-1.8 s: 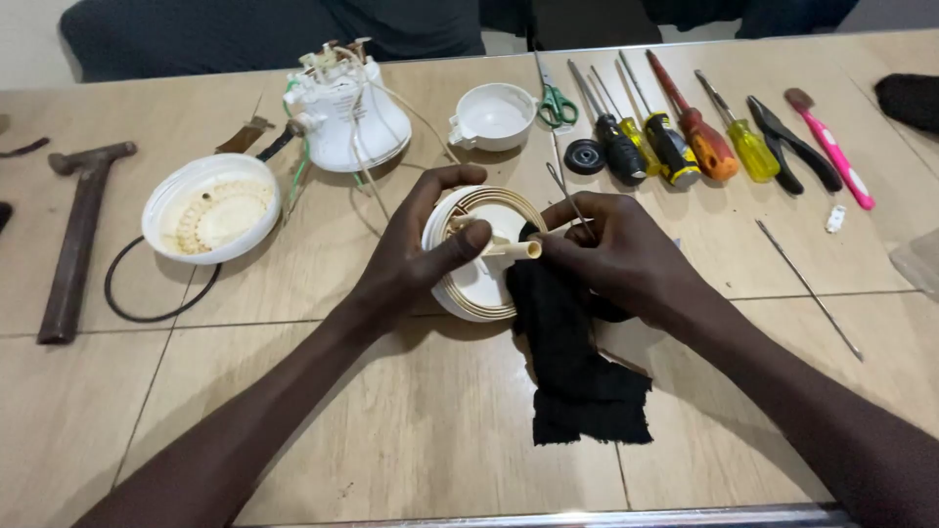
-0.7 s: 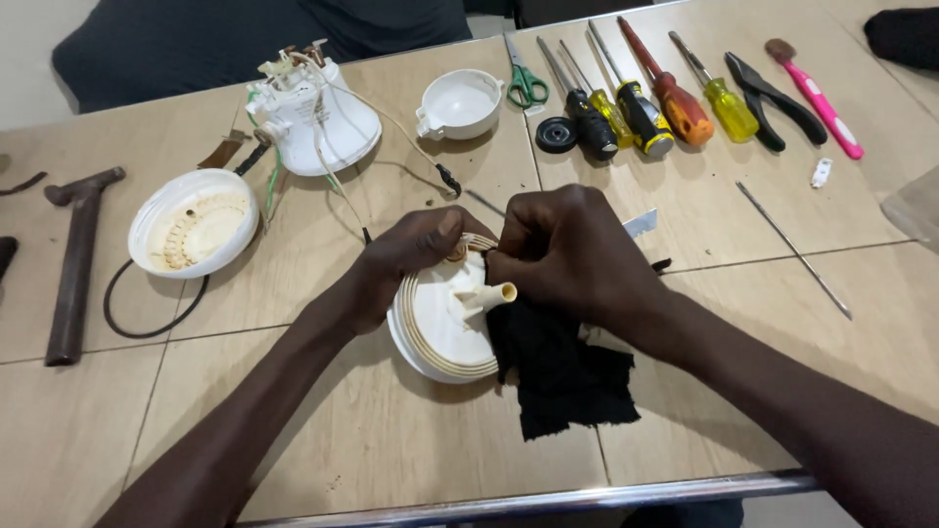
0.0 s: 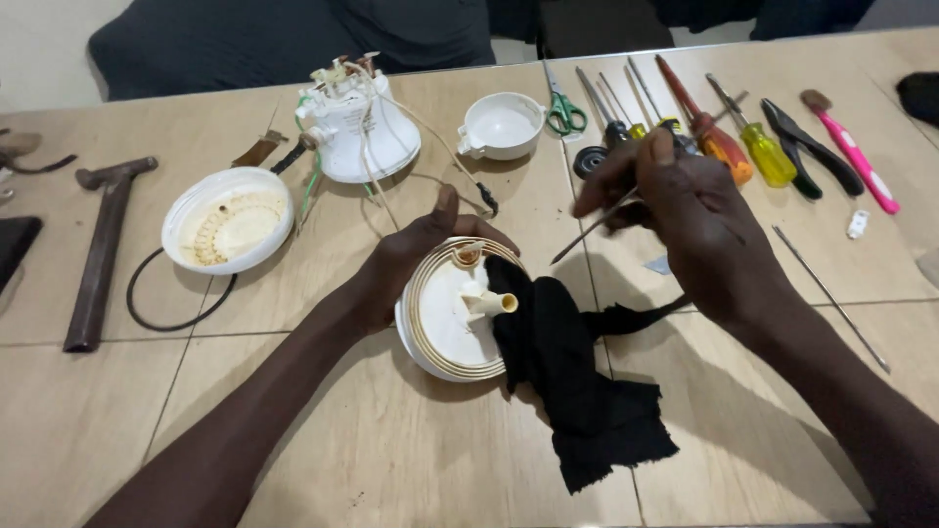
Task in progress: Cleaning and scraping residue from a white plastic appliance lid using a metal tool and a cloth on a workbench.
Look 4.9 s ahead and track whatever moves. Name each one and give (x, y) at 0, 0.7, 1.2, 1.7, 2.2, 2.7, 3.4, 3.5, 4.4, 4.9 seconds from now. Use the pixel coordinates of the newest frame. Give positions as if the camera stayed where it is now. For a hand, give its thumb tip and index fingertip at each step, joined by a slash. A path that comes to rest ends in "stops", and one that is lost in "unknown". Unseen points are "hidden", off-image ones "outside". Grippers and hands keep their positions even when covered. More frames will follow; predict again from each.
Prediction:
white ridged plastic lid with spout: (462, 309) (458, 320) (469, 328) (471, 326) (473, 330) (477, 324) (473, 329) stops
frayed black cloth: (580, 381) (563, 372) (573, 370) (574, 375) (571, 375) (574, 374) (572, 375) (570, 374) (569, 381) (575, 381)
long thin metal needle tool: (616, 210) (595, 273) (619, 247) (608, 261) (607, 273) (616, 268) (612, 271) (609, 271) (609, 290) (620, 299)
left hand: (454, 191)/(515, 262) (453, 195)/(511, 265) (466, 202)/(532, 276) (474, 201)/(484, 283) (482, 212)/(519, 277) (479, 209)/(519, 273) (484, 212)/(521, 282) (481, 214)/(529, 275) (482, 221)/(526, 273) (485, 226)/(533, 274)
right hand: (648, 140)/(583, 209) (533, 272)/(516, 273) (526, 267)/(567, 258) (521, 268)/(550, 273) (516, 278)/(546, 282) (521, 264)/(537, 262) (525, 288)/(551, 285) (525, 294)/(548, 281) (520, 292)/(547, 302) (517, 290)/(562, 312)

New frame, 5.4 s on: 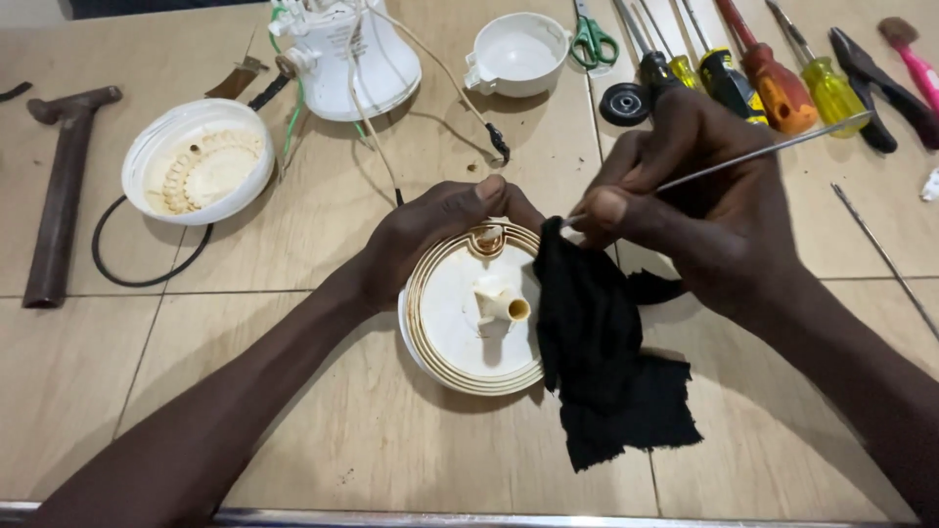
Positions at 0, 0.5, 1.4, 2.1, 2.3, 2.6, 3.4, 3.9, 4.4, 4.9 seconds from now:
frayed black cloth: (602, 352) (603, 355) (595, 373) (595, 354) (594, 353) (594, 353) (591, 367) (586, 359) stops
long thin metal needle tool: (716, 167) (677, 238) (665, 283) (669, 186) (675, 156) (663, 220) (701, 303) (661, 209) (657, 187) (648, 192)
left hand: (500, 183)/(544, 239) (498, 182)/(552, 230) (505, 195)/(552, 247) (500, 181)/(545, 244) (492, 174)/(554, 242) (469, 160)/(514, 258) (464, 155)/(552, 232) (462, 149)/(548, 227) (467, 140)/(553, 231) (472, 145)/(550, 232)
right hand: (595, 204)/(650, 191) (540, 248)/(573, 251) (548, 273)/(591, 301) (572, 215)/(611, 199) (612, 180)/(620, 195) (561, 235)/(572, 217) (585, 281)/(564, 293) (545, 236)/(560, 224) (547, 213)/(579, 206) (544, 221)/(567, 220)

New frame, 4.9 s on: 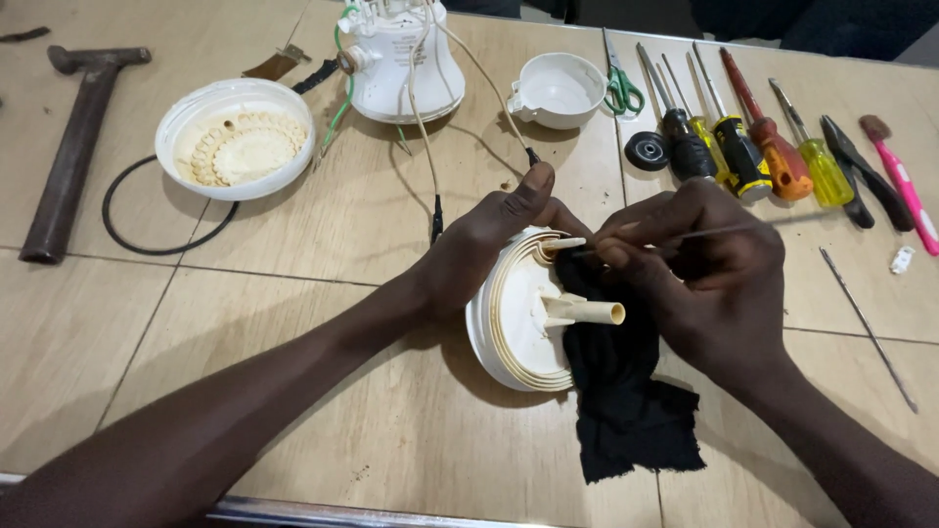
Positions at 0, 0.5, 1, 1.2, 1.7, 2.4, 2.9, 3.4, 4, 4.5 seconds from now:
white ridged plastic lid with spout: (528, 309) (530, 311) (532, 312) (536, 314) (536, 317) (531, 318) (535, 321) (538, 321) (554, 340) (544, 335)
frayed black cloth: (625, 378) (625, 383) (627, 379) (631, 383) (636, 385) (634, 380) (635, 374) (638, 379) (661, 397) (649, 401)
long thin metal needle tool: (704, 232) (703, 267) (702, 243) (703, 243) (718, 283) (697, 222) (733, 212) (716, 245) (748, 228) (754, 292)
left hand: (549, 166)/(597, 256) (555, 173)/(588, 259) (559, 175)/(600, 256) (561, 175)/(601, 258) (563, 180)/(604, 259) (568, 189)/(615, 264) (565, 183)/(560, 264) (569, 185)/(606, 267) (597, 201)/(600, 297) (599, 198)/(611, 279)
right hand: (602, 244)/(620, 247) (591, 269)/(597, 251) (593, 251)/(617, 254) (589, 249)/(623, 258) (596, 266)/(616, 271) (605, 256)/(621, 262) (630, 227)/(644, 236) (595, 262)/(627, 265) (624, 260)/(652, 259) (609, 283)/(645, 292)

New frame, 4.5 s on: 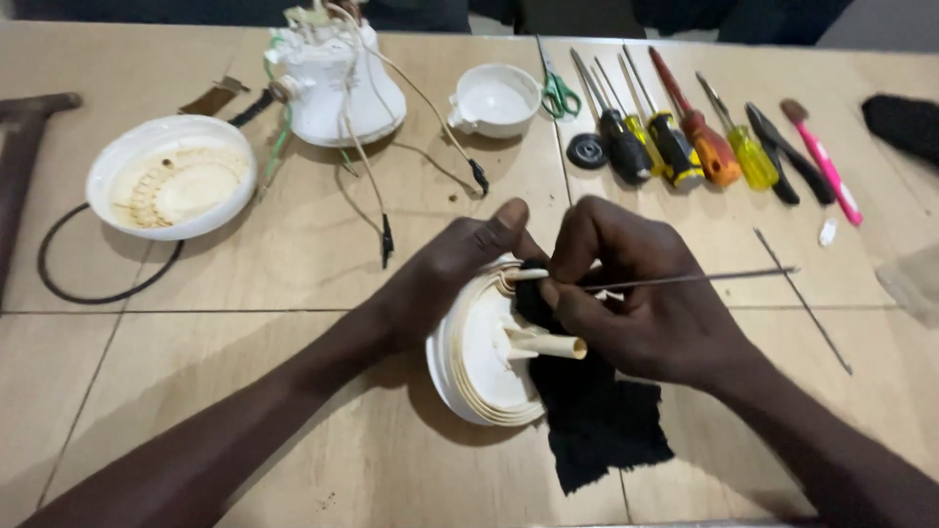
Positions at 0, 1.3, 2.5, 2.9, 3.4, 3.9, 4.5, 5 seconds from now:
white ridged plastic lid with spout: (490, 343) (478, 331) (461, 330) (466, 332) (464, 345) (462, 307) (461, 342) (461, 339)
frayed black cloth: (590, 396) (575, 376) (555, 369) (553, 360) (572, 379) (565, 416) (541, 437) (541, 421)
long thin metal needle tool: (675, 280) (621, 260) (612, 287) (624, 236) (652, 194) (648, 270) (543, 250) (524, 202)
left hand: (524, 207)/(550, 281) (493, 193)/(518, 277) (483, 202)/(522, 273) (484, 201)/(528, 273) (483, 225)/(544, 292) (461, 204)/(538, 231) (426, 216)/(533, 270) (430, 206)/(546, 255)
right hand: (546, 287)/(579, 291) (542, 269)/(602, 261) (536, 279)/(606, 285) (570, 234)/(594, 232) (627, 170)/(634, 185) (559, 273)/(600, 252) (530, 240)/(538, 245) (501, 210)/(506, 223)

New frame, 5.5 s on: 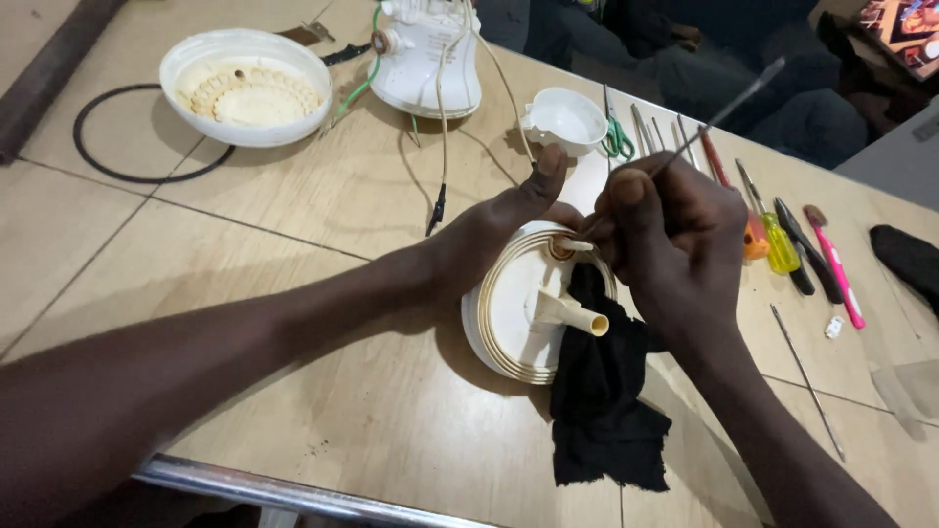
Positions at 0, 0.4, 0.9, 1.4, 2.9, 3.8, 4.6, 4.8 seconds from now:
white ridged plastic lid with spout: (527, 302) (524, 290) (522, 296) (521, 297) (511, 291) (511, 294) (527, 297) (529, 298)
frayed black cloth: (603, 389) (594, 368) (597, 377) (601, 383) (590, 380) (589, 384) (603, 393) (603, 395)
long thin metal needle tool: (678, 151) (693, 188) (699, 214) (704, 222) (682, 327) (695, 335) (751, 351) (712, 377)
left hand: (558, 144)/(613, 256) (534, 136)/(599, 253) (533, 138)/(598, 238) (531, 140)/(602, 244) (537, 137)/(612, 243) (541, 143)/(611, 248) (549, 161)/(623, 260) (549, 168)/(625, 262)
right hand: (631, 173)/(608, 208) (610, 194)/(600, 222) (612, 210)/(602, 223) (615, 205)/(600, 228) (582, 295)/(588, 286) (582, 294)/(616, 303) (629, 303)/(651, 307) (588, 318)/(631, 305)

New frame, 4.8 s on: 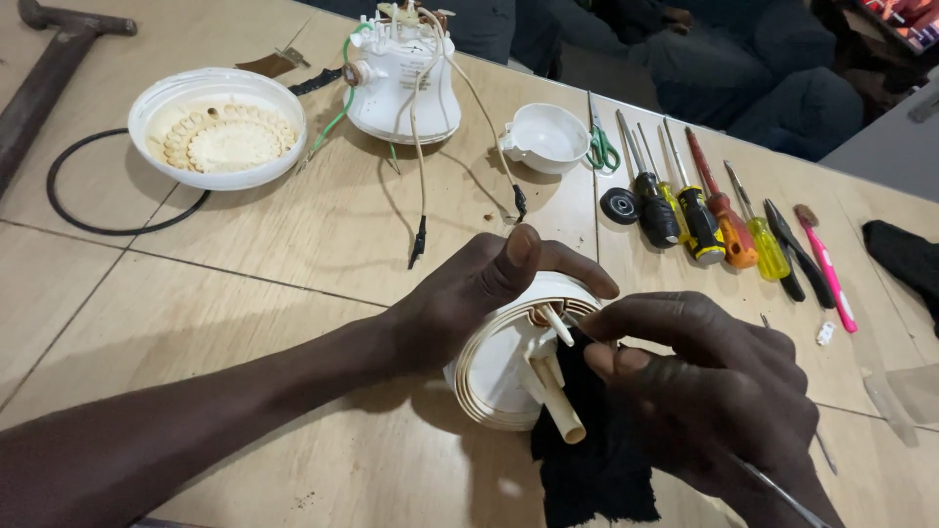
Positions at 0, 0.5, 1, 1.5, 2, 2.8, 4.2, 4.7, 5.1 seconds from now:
white ridged plastic lid with spout: (514, 352) (520, 354) (521, 357) (533, 349) (543, 351) (515, 357) (525, 380) (517, 381) (509, 386)
frayed black cloth: (593, 447) (595, 454) (596, 465) (613, 451) (627, 449) (593, 456) (624, 487) (610, 509) (605, 508)
long thin metal needle tool: (701, 433) (687, 459) (677, 462) (738, 416) (776, 343) hidden (659, 433) (609, 297) (597, 307)
left hand: (524, 232)/(613, 302) (532, 239)/(613, 300) (533, 251)/(617, 301) (543, 233)/(611, 289) (544, 231)/(620, 297) (529, 206)/(605, 306) (537, 207)/(605, 336) (560, 210)/(613, 350) (552, 244)/(600, 341)
right hand: (576, 364)/(617, 357) (598, 363)/(597, 358) (586, 385)/(597, 366) (620, 354)/(632, 349) (671, 315)/(701, 324) (618, 362)/(629, 341) (630, 440)/(628, 436) (570, 343)/(578, 326) (562, 365)/(573, 325)

